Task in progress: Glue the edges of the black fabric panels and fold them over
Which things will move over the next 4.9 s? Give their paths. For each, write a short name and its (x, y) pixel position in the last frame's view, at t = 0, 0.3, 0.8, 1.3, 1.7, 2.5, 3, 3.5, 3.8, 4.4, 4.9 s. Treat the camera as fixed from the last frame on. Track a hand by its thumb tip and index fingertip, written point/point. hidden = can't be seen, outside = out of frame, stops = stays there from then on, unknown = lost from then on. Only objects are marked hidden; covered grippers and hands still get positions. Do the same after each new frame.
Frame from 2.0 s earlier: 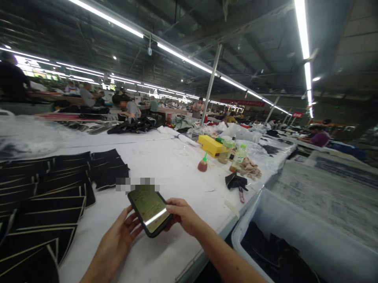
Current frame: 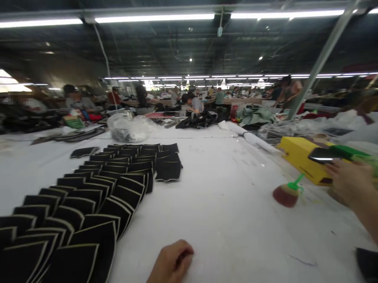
left hand: (190, 258)/(193, 261) (189, 255)/(193, 260) outside outside unknown

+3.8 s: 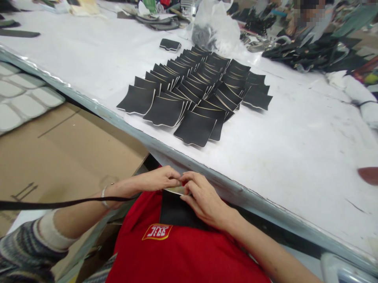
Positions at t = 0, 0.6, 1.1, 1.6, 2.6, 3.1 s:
black fabric panel: (180, 208) (182, 209) (183, 211) (184, 210) (186, 210) (186, 203)
left hand: (183, 184)/(175, 192) (173, 193)/(175, 197) (175, 193)/(182, 197) (182, 192)/(182, 197) (193, 193)/(194, 196) (174, 184)/(173, 190)
right hand: (183, 198)/(186, 202) (183, 192)/(186, 196) (183, 193)/(189, 196) (185, 195)/(186, 192) (196, 194)/(197, 199) (197, 185)/(201, 197)

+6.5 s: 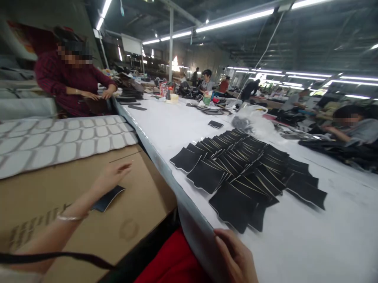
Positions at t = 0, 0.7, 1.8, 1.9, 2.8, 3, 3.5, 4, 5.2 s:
black fabric panel: (185, 160) (187, 164) outside outside outside outside outside outside outside
left hand: (129, 169)/(130, 165) (184, 159)/(180, 156) (211, 268)/(203, 274) (209, 271)/(202, 277) (202, 282)/(193, 281) (196, 274)/(189, 276) outside (190, 282)/outside outside
right hand: (218, 238)/(213, 235) (217, 239)/(212, 234) outside (220, 282)/outside outside outside outside outside outside

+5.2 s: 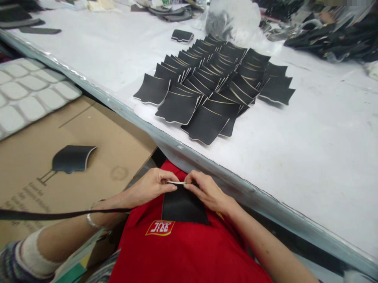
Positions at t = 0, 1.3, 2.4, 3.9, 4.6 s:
black fabric panel: (184, 204) (185, 203) (186, 203) (174, 192) (67, 160)
left hand: (178, 189)/(181, 188) (185, 185)/(185, 190) (173, 187)/(175, 189) (164, 176)/(166, 174) (70, 155)/(71, 155)
right hand: (185, 185)/(188, 187) (195, 188)/(194, 190) (186, 191)/(183, 183) (181, 173)/(185, 184) (170, 154)/(163, 147)

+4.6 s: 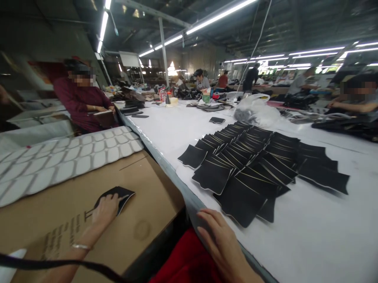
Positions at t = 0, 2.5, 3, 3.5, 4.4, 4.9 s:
black fabric panel: (193, 156) hidden outside outside outside outside

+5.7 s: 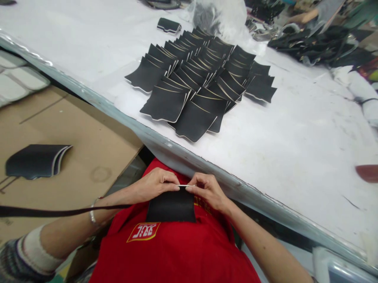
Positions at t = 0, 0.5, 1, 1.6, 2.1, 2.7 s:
left hand: (180, 188)/(179, 193) (169, 187)/(168, 188) (168, 187)/(167, 188) (170, 187)/(169, 187) (159, 183)/(159, 186) (164, 182)/(160, 189)
right hand: (187, 187)/(191, 190) (187, 186)/(186, 180) (192, 184)/(195, 188) (183, 177)/(181, 162) (172, 184)/(165, 165) (166, 180)/(162, 170)

